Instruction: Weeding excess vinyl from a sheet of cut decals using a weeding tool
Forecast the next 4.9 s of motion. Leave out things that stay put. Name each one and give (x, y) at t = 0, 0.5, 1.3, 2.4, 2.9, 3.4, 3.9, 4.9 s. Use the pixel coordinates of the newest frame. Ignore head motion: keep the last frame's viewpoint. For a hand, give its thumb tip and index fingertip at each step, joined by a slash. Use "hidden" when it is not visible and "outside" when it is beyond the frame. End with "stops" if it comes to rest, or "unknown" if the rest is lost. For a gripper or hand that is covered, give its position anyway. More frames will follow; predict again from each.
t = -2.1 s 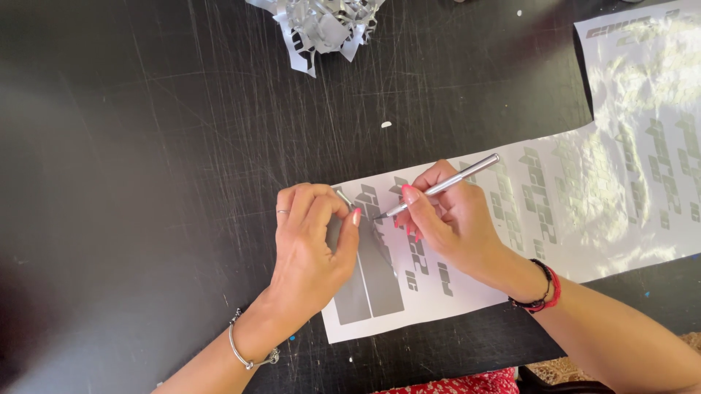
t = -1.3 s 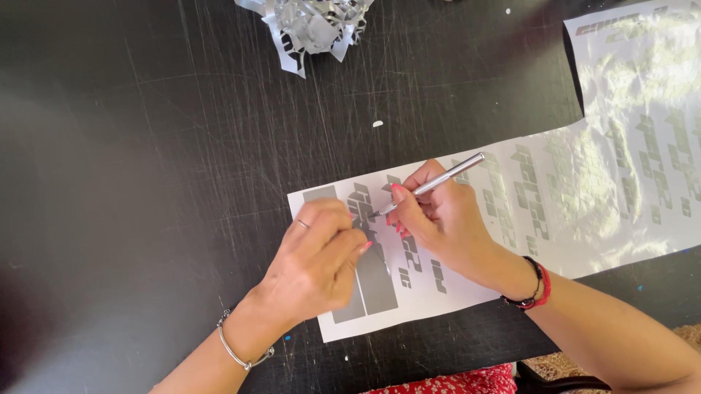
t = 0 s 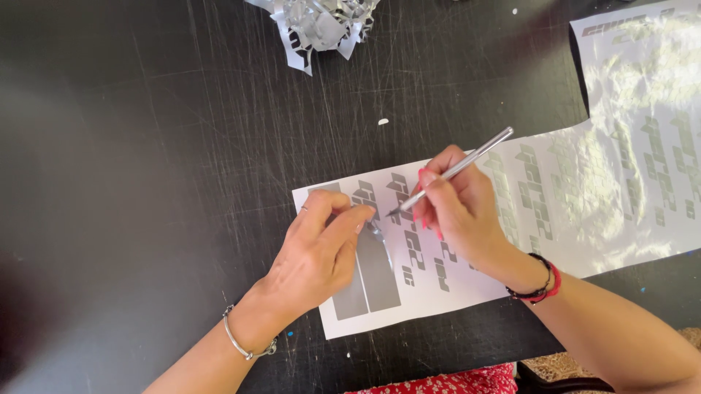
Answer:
silver craft knife: (451, 172) (497, 215) (397, 282) (470, 297) (416, 210) (440, 205) (443, 188) (444, 199)
left hand: (349, 221)/(368, 218) (344, 216)/(371, 215) (346, 222)/(367, 224) (353, 239)/(353, 245) (365, 244)/(357, 248) (360, 246)/(346, 261) (355, 243)/(338, 263) (354, 245)/(348, 263)
right hand: (426, 173)/(421, 187) (483, 200)/(446, 201) (382, 273)/(391, 275) (447, 270)/(426, 269) (391, 210)/(385, 210) (418, 183)/(391, 184) (397, 203)/(404, 214) (396, 212)/(394, 216)

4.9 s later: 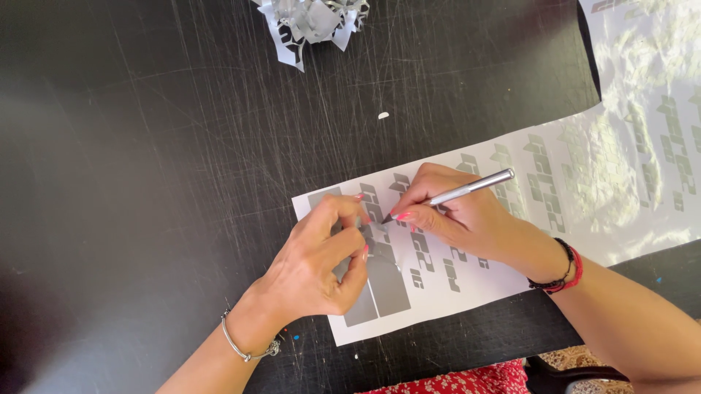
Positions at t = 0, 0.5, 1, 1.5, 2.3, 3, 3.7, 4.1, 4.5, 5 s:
silver craft knife: (449, 196) (448, 197) (447, 195) (448, 196) (426, 216) stops
grey excess vinyl strip: (384, 275) (383, 275) (383, 275) (384, 276) (389, 280) (393, 282) (397, 283) stops
left hand: (357, 247)/(351, 265) (356, 246)/(349, 265) (358, 248)/(350, 267) (360, 248)/(352, 267) (366, 257)/(358, 276) (374, 258)/(368, 276) (382, 257)/(374, 271) (388, 264)/(382, 272) (390, 263)/(384, 272) (394, 280)/(382, 305)
right hand: (399, 211)/(397, 215) (398, 206)/(400, 215) (400, 204)/(404, 216) (399, 209)/(404, 223) (389, 244)/(402, 220) (386, 230)/(396, 222) (390, 223)/(394, 226) (388, 222)/(393, 225) (400, 216)/(396, 228) (397, 218)/(391, 225)

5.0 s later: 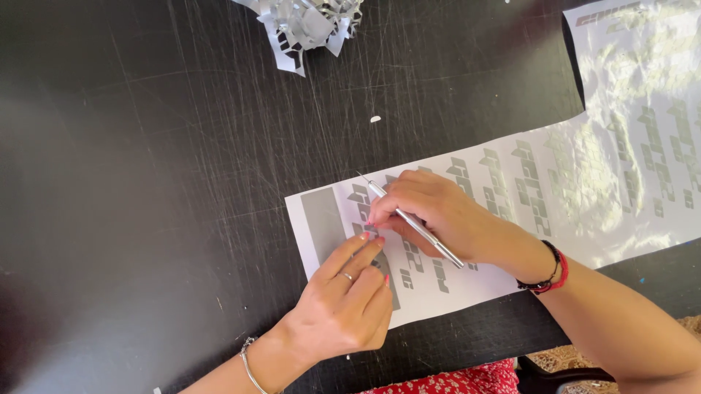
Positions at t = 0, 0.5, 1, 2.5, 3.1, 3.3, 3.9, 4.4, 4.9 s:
silver craft knife: (411, 220) (413, 221) (452, 218) (446, 232) (456, 221) (451, 221) (437, 226) stops
grey excess vinyl strip: (389, 280) (386, 276) (376, 276) (375, 277) (376, 277) (375, 277) (373, 276) stops
left hand: (382, 278)/(371, 303) (378, 274)/(369, 298) (345, 264)/(333, 282) (345, 255)/(333, 277) (345, 256)/(334, 276) (346, 254)/(334, 275) (342, 257)/(329, 280) (353, 226)/(331, 241) (350, 246)/(349, 231)
right hand: (386, 218)/(380, 225) (378, 220)/(375, 223) (398, 220)/(388, 221) (391, 233)/(416, 234) (397, 222)/(419, 229) (399, 216)/(401, 218) (390, 221)/(376, 215) (388, 218)/(378, 212) (388, 216)/(377, 208)

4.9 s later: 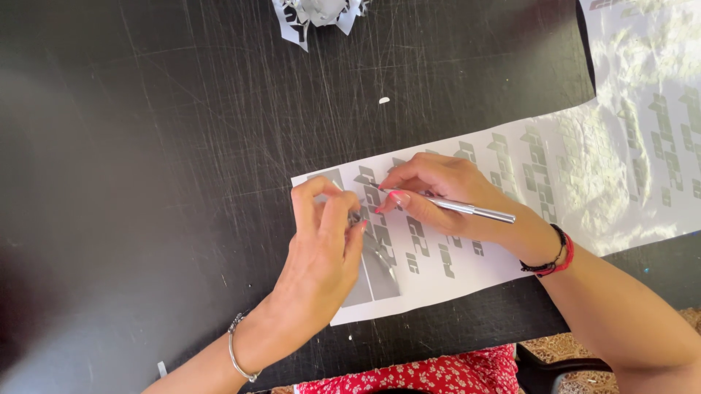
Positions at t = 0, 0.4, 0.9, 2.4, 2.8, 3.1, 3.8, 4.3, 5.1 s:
silver craft knife: (444, 202) (446, 200) (490, 202) (436, 300) (436, 298) (464, 305) (458, 315) (458, 312) (449, 307)
left hand: (357, 227)/(357, 212) (360, 232)/(372, 194) (364, 243)/(397, 242) (341, 241)/(368, 245) (341, 245)/(363, 248) (365, 253)/(367, 244) (362, 256)/(381, 270) (343, 254)/(364, 276) (332, 254)/(377, 276)
right hand: (396, 197)/(385, 190) (396, 195)/(385, 185) (451, 164)/(440, 155) (399, 271)/(398, 260) (412, 271)/(408, 260) (426, 275)/(419, 263) (417, 284)/(423, 294) (413, 281)/(416, 286) (405, 279)/(409, 280)

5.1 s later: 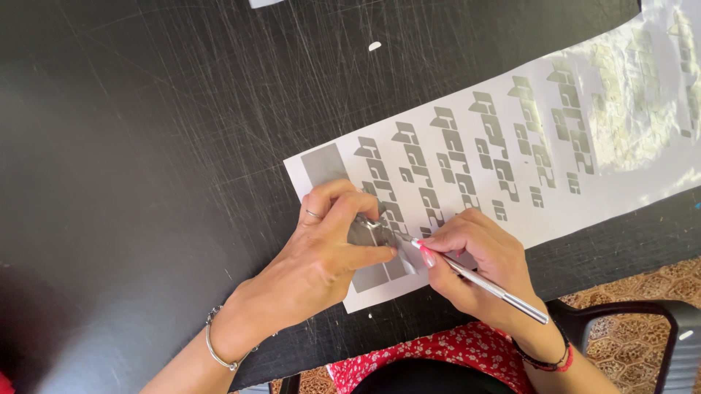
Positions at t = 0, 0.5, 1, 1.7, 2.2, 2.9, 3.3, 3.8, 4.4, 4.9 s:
silver craft knife: (475, 278) (473, 273) (477, 273) (490, 248) (485, 252) (486, 254) (485, 253) (485, 252) (507, 235) (495, 235)
grey excess vinyl strip: (390, 242) (393, 243) (391, 249) (397, 254) (395, 253) (400, 260) (401, 271) (410, 291) (389, 290) (241, 257)
left hand: (339, 235)/(392, 254) (387, 248)/(401, 248) (403, 260)/(405, 261) (416, 268)/(416, 258) (416, 257)/(409, 262) (429, 305)/(437, 286) (425, 334)/(446, 339) (421, 343)/(448, 352) (338, 295)/(380, 286) (186, 231)/(185, 215)
right hand: (423, 253)/(427, 253) (429, 247)/(424, 239) (436, 241)/(428, 233) (430, 239)/(424, 242) (425, 244)/(425, 246) (425, 246)/(427, 246) (426, 244)/(429, 250) (427, 245)/(428, 248) (456, 232)/(444, 228) (447, 236)/(431, 243)

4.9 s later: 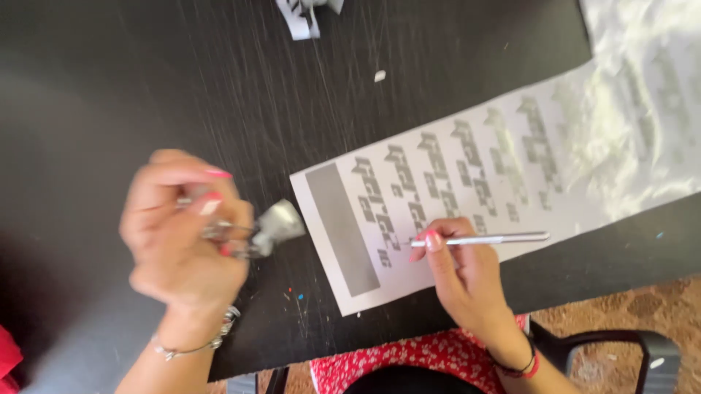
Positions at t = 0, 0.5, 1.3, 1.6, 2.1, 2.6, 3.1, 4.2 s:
silver craft knife: (474, 240) (468, 237) (469, 241) (467, 240) (471, 236) (473, 234) (473, 235) (576, 235)
grey excess vinyl strip: (254, 230) outside outside outside outside outside hidden hidden
crumpled clump of silver vinyl scraps: (308, 11) (308, 11) outside outside outside outside hidden outside
left hand: (212, 202)/(213, 190) outside outside outside outside outside unknown
right hand: (432, 238)/(418, 246) (430, 242)/(413, 251) (433, 239)/(413, 257) (434, 239)/(417, 256) (435, 234)/(421, 251) (436, 232)/(422, 252) (434, 234)/(419, 257) (516, 211)/(500, 218)

